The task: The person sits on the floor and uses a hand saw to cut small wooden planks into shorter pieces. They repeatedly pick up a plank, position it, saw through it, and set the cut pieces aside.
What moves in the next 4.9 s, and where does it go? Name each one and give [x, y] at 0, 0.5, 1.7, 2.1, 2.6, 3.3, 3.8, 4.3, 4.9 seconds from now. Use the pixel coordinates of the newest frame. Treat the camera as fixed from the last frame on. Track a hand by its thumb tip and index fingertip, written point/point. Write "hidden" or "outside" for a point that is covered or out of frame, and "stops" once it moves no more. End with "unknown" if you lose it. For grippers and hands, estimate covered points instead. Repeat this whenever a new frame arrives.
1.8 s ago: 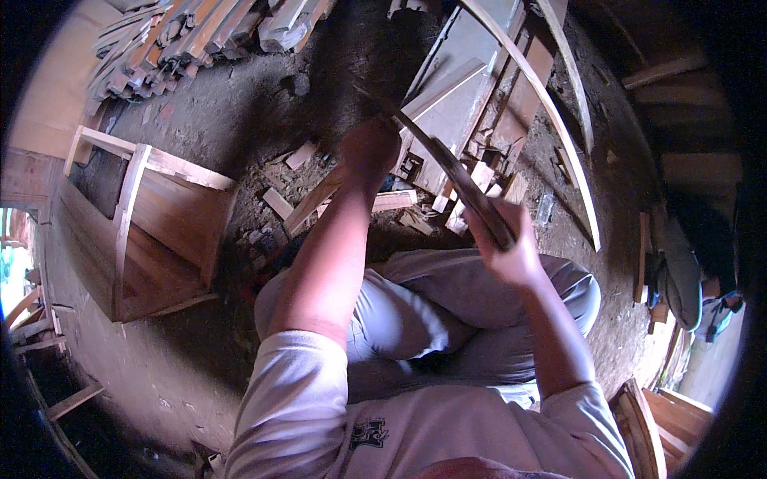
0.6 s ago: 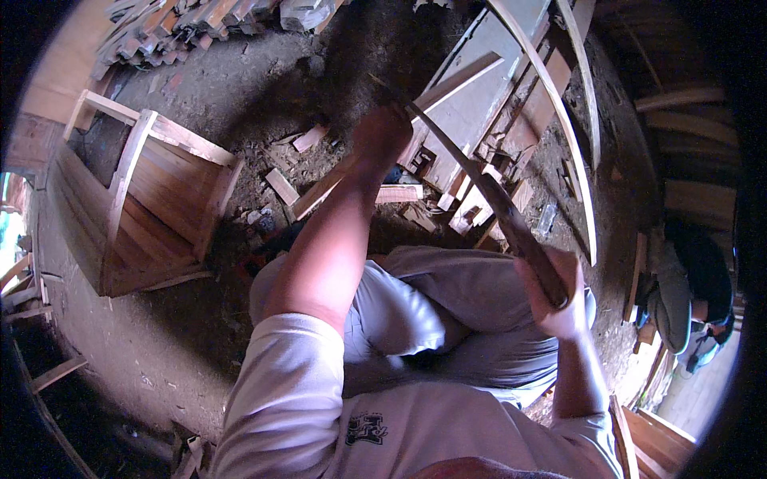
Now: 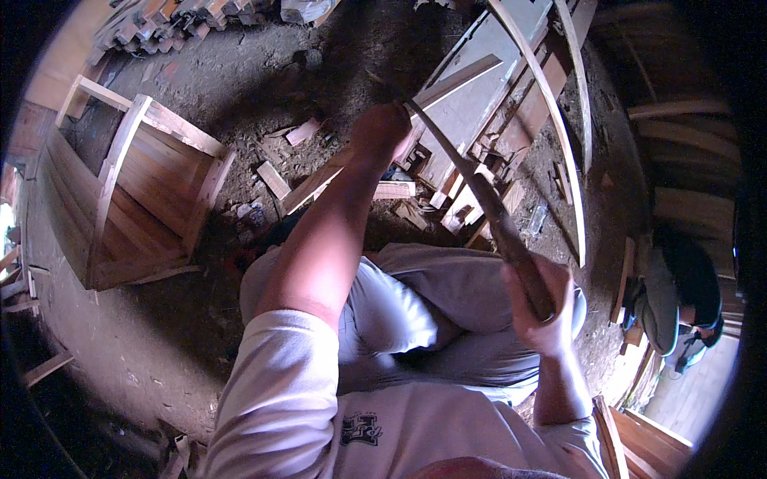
hand saw with wooden handle: [467, 171] [453, 155] [439, 151] [446, 156] [470, 191] [471, 190] [461, 175] [434, 124] [462, 165]
left hand: [401, 108]/[394, 122] [401, 110]/[394, 121] [386, 118]/[374, 116] [384, 122]/[375, 115] [383, 110]/[371, 112] [379, 117]/[371, 117] [388, 118]/[380, 119] [400, 119]/[391, 125] [396, 116]/[390, 125]
right hand: [512, 273]/[521, 282] [477, 229]/[485, 242] [445, 217]/[450, 213] [449, 223]/[452, 212] [483, 281]/[487, 275] [490, 268]/[498, 275] [480, 258]/[484, 257] [452, 193]/[463, 200] [484, 239]/[492, 243]

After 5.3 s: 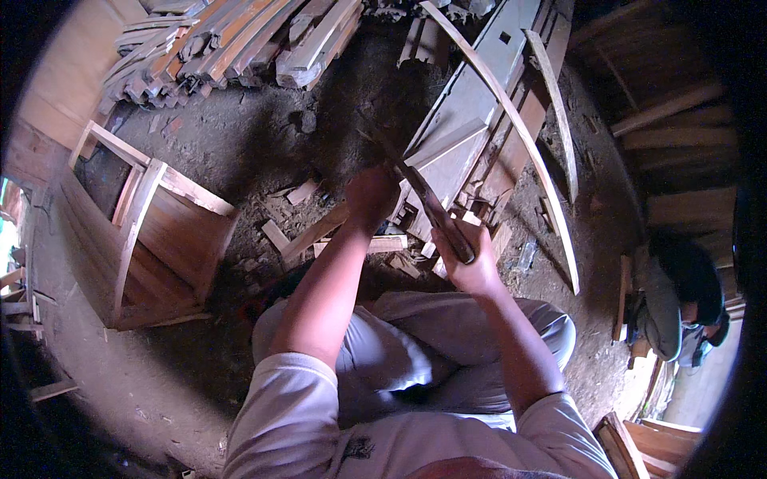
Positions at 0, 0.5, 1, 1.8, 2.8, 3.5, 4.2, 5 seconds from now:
hand saw with wooden handle: [417, 183] [412, 180] [436, 206] [447, 217] [441, 213] [440, 219] stops
left hand: [391, 170]/[386, 178] [387, 174]/[378, 174] [387, 179]/[383, 182] [288, 43]/[302, 57] [324, 239]/[325, 238] [319, 252]/[320, 250] [317, 267]/[316, 265] [317, 260]/[316, 258]
right hand: [436, 235]/[444, 243] [437, 239]/[445, 244] [458, 272]/[465, 275] [466, 278]/[473, 285] [459, 280]/[465, 285] [456, 281]/[458, 279] [455, 277]/[459, 280] [450, 280]/[451, 277]

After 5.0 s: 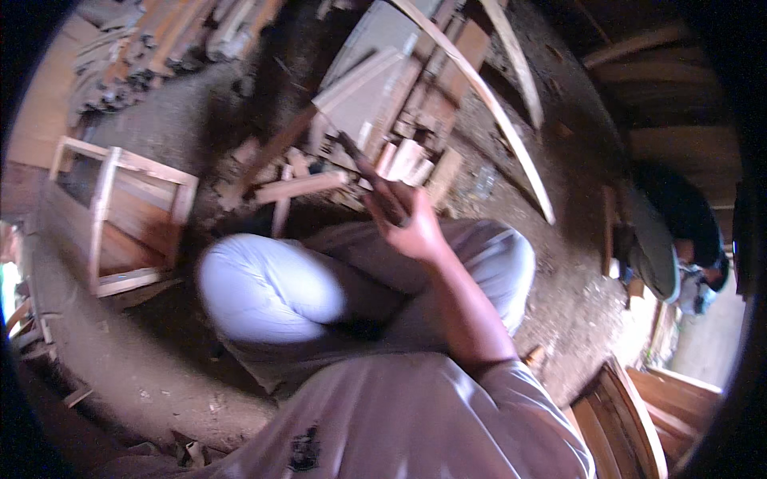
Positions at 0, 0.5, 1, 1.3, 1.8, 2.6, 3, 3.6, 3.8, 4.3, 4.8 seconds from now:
hand saw with wooden handle: [348, 144] [347, 142] [345, 141] [340, 145] [364, 149] [366, 152] [363, 145] stops
narrow straight wooden plank: [312, 113] [312, 113] [312, 113] [312, 113] [327, 119] stops
left hand: [251, 203]/[253, 202] [235, 191]/[239, 188] unknown
right hand: [370, 201]/[375, 199] [374, 211]/[379, 198] [367, 199]/[376, 201] [373, 204]/[385, 210] [388, 209]/[398, 214] [395, 215]/[402, 215] [393, 205]/[405, 209] [396, 221]/[407, 224] [395, 218]/[406, 222] [393, 217]/[403, 218] [388, 218]/[401, 224]

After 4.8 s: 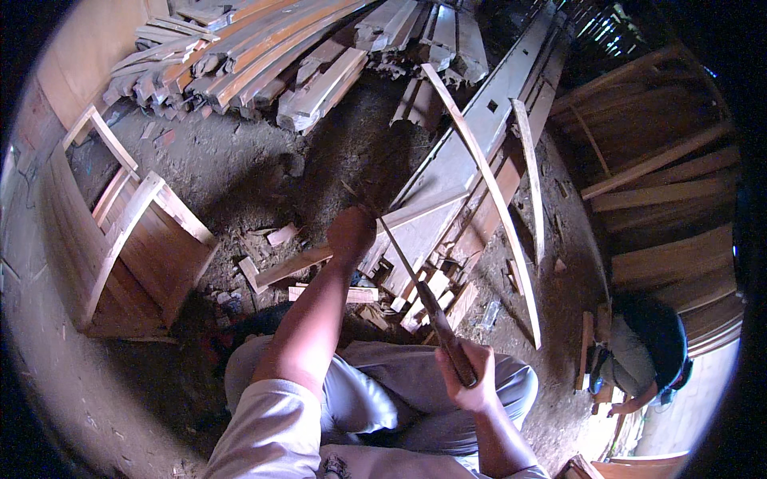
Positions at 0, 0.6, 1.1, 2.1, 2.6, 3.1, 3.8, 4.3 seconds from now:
hand saw with wooden handle: [421, 286] [397, 241] [419, 287] [440, 313] [405, 241] [392, 231] [439, 309] [428, 281]
right hand: [438, 354]/[447, 359] [411, 293]/[420, 303] [437, 349]/[445, 357] [470, 388]/[478, 389] [427, 302]/[435, 312] [416, 288]/[423, 295] [464, 387]/[471, 391] [454, 348]/[462, 357]

